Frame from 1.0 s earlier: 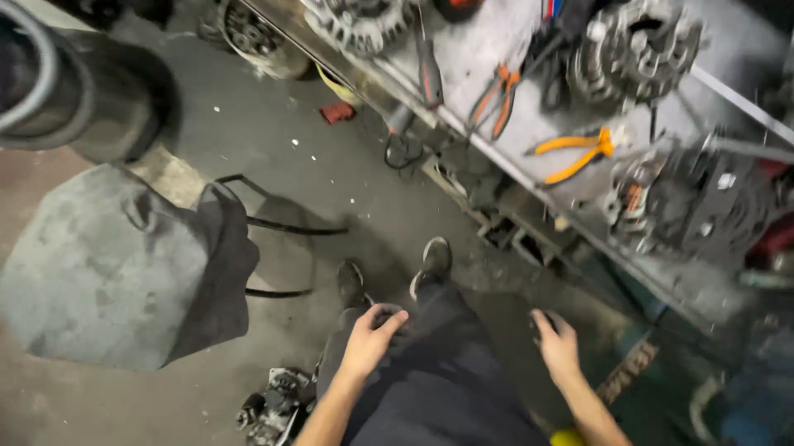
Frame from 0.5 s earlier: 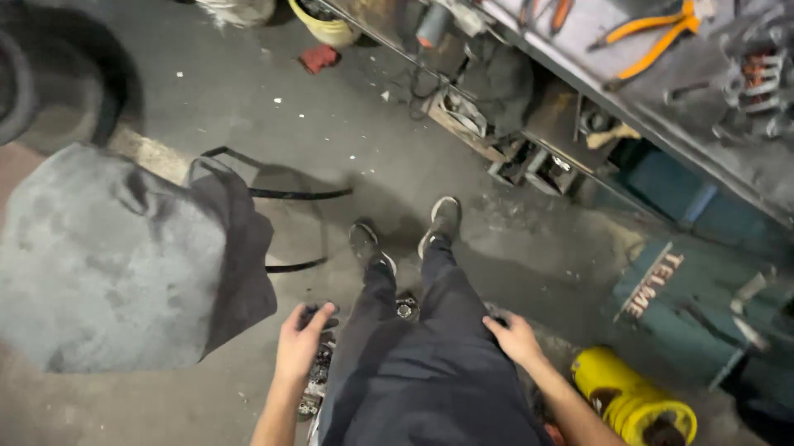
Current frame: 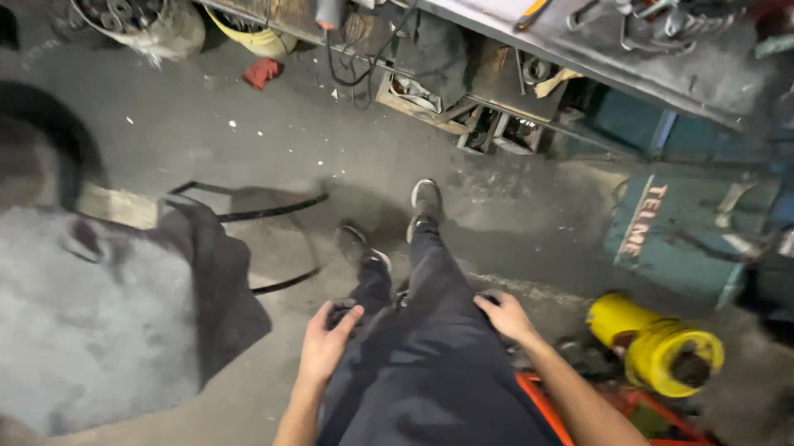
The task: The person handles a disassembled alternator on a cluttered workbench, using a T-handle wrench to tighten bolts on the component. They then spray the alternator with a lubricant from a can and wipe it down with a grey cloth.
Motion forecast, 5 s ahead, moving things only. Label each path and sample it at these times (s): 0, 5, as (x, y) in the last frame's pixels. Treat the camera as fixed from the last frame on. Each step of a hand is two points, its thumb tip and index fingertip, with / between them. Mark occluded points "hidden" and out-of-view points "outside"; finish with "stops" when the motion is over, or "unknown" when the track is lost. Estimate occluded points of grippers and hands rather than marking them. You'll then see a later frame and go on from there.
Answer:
left hand: (360, 312)/(358, 309) outside

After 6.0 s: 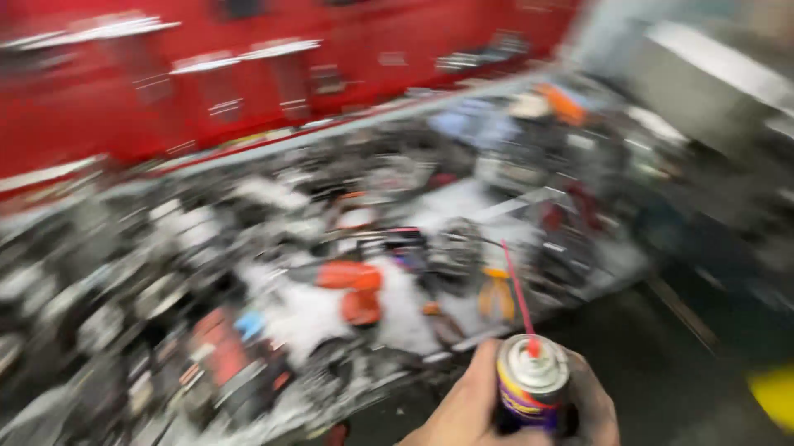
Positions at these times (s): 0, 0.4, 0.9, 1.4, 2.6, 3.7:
purple spray can with red straw: (533, 394) outside (639, 418) (629, 404) (599, 375) (603, 376)
left hand: (534, 431)/(524, 344) (523, 402)/(518, 378) (550, 354)/(526, 303) (558, 354)/(531, 305) (558, 356)/(535, 308) (559, 358)/(539, 311)
right hand: outside/(568, 394) outside (634, 386)/(679, 351) (620, 364)/(657, 330) (585, 339)/(614, 304) (588, 338)/(620, 305)

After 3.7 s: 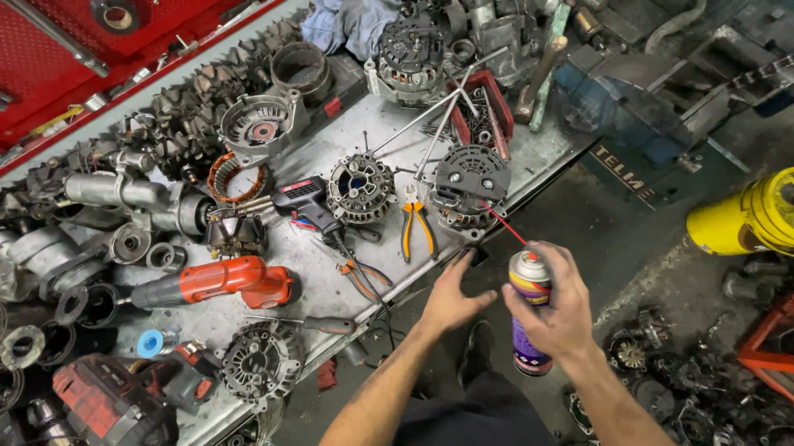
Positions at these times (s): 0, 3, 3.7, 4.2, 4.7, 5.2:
purple spray can with red straw: (531, 315) (333, 67) stops
grey-blue cloth: (347, 24) outside (514, 309) (489, 250) (497, 203) (500, 202)
left hand: (494, 296)/(469, 248) (394, 321)/(385, 302) (495, 338)/(494, 289) (448, 224)/(441, 159) (484, 171)/(480, 138) (484, 162)/(483, 126)
right hand: (505, 287)/(531, 245) outside (493, 313)/(491, 296) (502, 259)/(515, 264) (470, 219)/(494, 175) (470, 218)/(481, 191)

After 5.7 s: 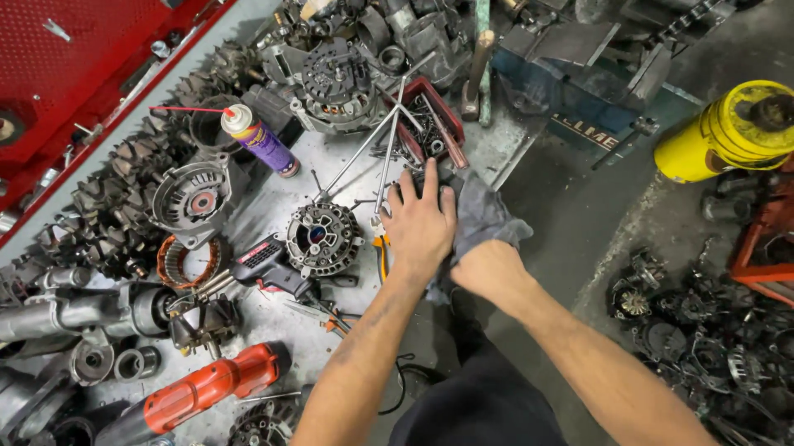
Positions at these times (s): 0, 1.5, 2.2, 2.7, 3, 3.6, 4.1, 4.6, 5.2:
grey-blue cloth: (481, 225) (489, 205) (497, 216) (492, 232) (491, 232) (499, 249) (477, 245) (475, 243) (462, 222)
alternator with black rear cover: (449, 211) (448, 215) (449, 215) (445, 209) (446, 204) (426, 215) stops
left hand: (449, 194)/(432, 161) (441, 196)/(436, 164) (444, 203)/(450, 174) (444, 194)/(444, 165) (445, 193)/(441, 162) (485, 324)/(471, 299) (444, 322)/(431, 310) (434, 321)/(413, 298) (416, 315)/(413, 287)
right hand: (458, 261)/(463, 241) (468, 255)/(466, 193) (491, 223)/(477, 196) (499, 278)/(506, 280) (487, 279)/(497, 279) (474, 286)/(475, 266) (458, 252)/(457, 241) (471, 237)/(474, 225) (473, 204)/(473, 190)

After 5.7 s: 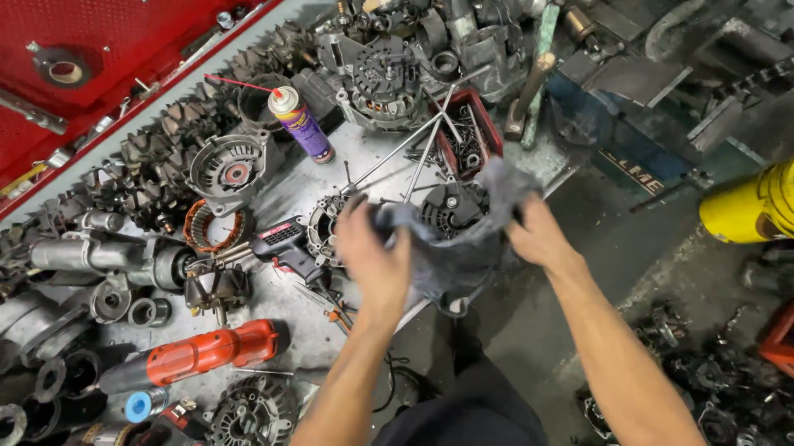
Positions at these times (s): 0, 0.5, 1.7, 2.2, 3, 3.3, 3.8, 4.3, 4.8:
grey-blue cloth: (462, 248) (465, 236) (463, 230) (479, 234) (464, 225) (464, 219) (459, 227) (467, 232) (470, 234)
left hand: (409, 229)/(391, 205) (446, 203)/(430, 188) (442, 207)/(434, 186) (442, 210)/(431, 190) (437, 210)/(430, 193) (429, 207)/(424, 189) stops
right hand: (496, 218)/(491, 197) (477, 234)/(472, 217) (479, 239)/(465, 215) (492, 271)/(490, 228) (455, 251)/(458, 214) (445, 264)/(459, 221) (467, 257)/(472, 213) (482, 269)/(482, 215) (483, 271)/(487, 215)

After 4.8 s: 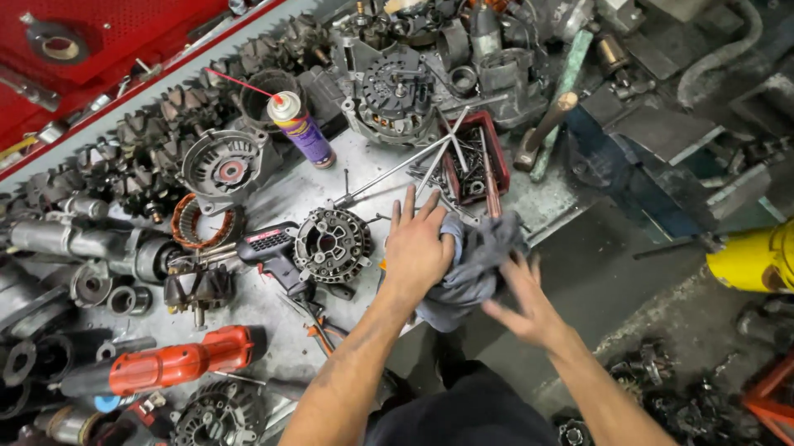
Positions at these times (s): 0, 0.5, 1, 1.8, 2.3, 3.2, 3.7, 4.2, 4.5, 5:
grey-blue cloth: (471, 266) (476, 265) (462, 266) (453, 339) (473, 325) (478, 318) (478, 315) (510, 304) (533, 326) (474, 276)
left hand: (440, 237)/(436, 212) (442, 235)/(439, 213) (443, 231)/(441, 212) (434, 385)/(429, 374) (429, 341)/(426, 331) (426, 341)/(424, 322) (415, 346)/(415, 327) (421, 368)/(416, 345) (456, 426)/(434, 401) (439, 360)/(417, 351)
right hand: (480, 305)/(491, 248) (472, 334)/(499, 281) (446, 309)/(478, 240) (489, 324)/(500, 297) (491, 328)/(489, 295) (474, 339)/(487, 302) (491, 335)/(485, 309) (532, 312)/(539, 302) (548, 323)/(546, 295) (468, 312)/(479, 251)

